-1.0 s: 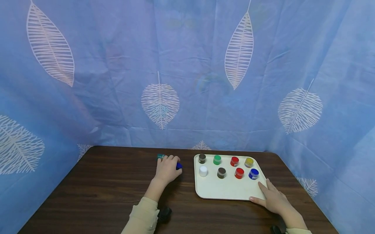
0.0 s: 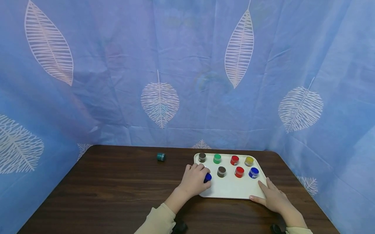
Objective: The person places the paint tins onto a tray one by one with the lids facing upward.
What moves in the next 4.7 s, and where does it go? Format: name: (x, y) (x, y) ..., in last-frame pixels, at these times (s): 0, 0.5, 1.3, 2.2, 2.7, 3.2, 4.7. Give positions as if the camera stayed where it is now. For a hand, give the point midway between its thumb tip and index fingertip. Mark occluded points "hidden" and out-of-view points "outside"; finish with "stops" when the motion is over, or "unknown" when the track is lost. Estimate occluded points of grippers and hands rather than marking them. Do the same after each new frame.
blue paint tin: (207, 178) (220, 185) (238, 185) (246, 186) stops
left hand: (214, 177) (227, 183) (245, 185) (254, 185) (254, 185) (246, 185) (185, 166)

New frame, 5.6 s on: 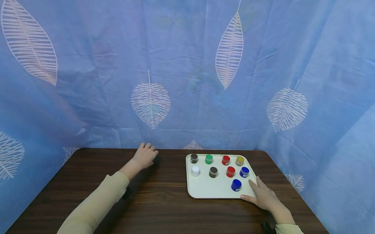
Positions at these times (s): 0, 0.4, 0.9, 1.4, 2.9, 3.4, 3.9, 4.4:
dark green paint tin: hidden hidden (155, 158) (163, 161) (201, 176) (211, 181) (215, 184) (215, 184)
left hand: (159, 159) (159, 160) (160, 158) (168, 162) (206, 177) (216, 181) (221, 183) (221, 183)

